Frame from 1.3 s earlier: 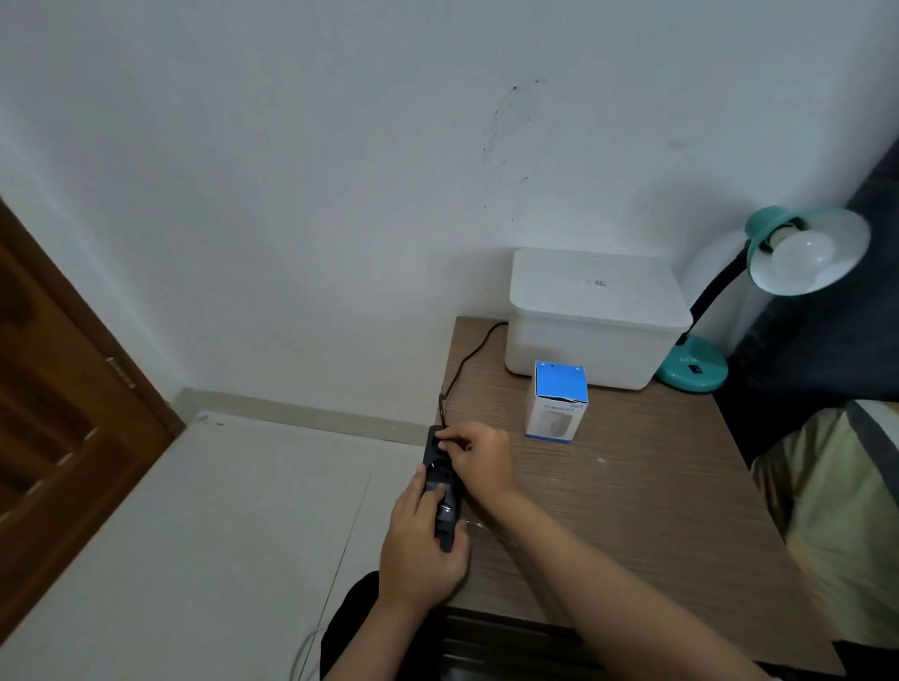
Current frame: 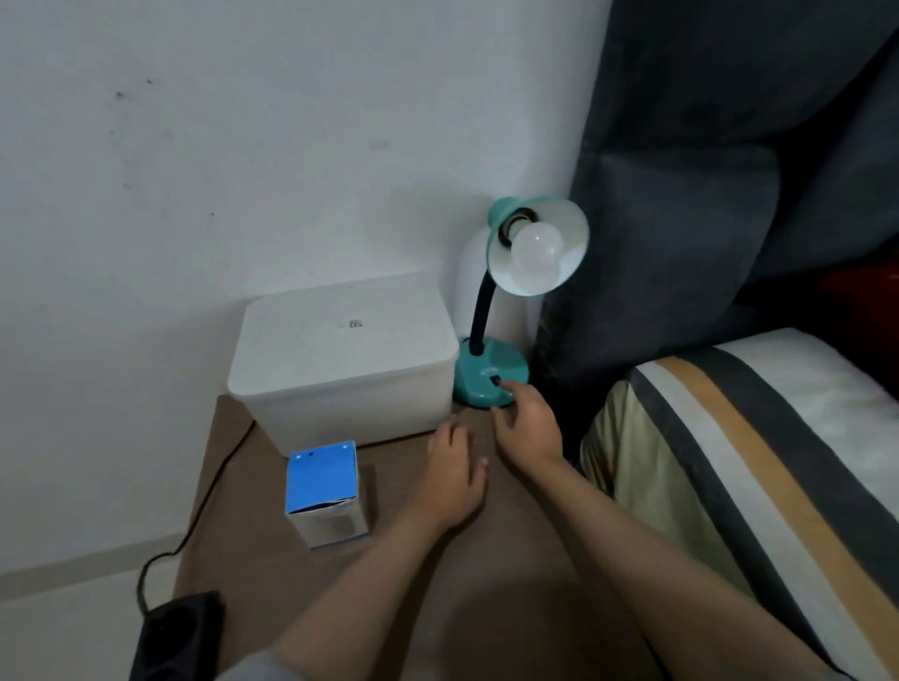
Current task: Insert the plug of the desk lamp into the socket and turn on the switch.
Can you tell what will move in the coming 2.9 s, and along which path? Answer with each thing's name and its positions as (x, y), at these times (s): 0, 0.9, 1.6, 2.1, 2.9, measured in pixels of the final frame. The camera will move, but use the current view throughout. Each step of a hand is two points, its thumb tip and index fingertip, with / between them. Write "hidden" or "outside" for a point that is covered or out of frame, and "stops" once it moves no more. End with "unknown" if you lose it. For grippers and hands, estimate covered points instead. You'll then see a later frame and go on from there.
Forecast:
left hand: (482, 457)/(467, 428) (498, 448)/(479, 403) stops

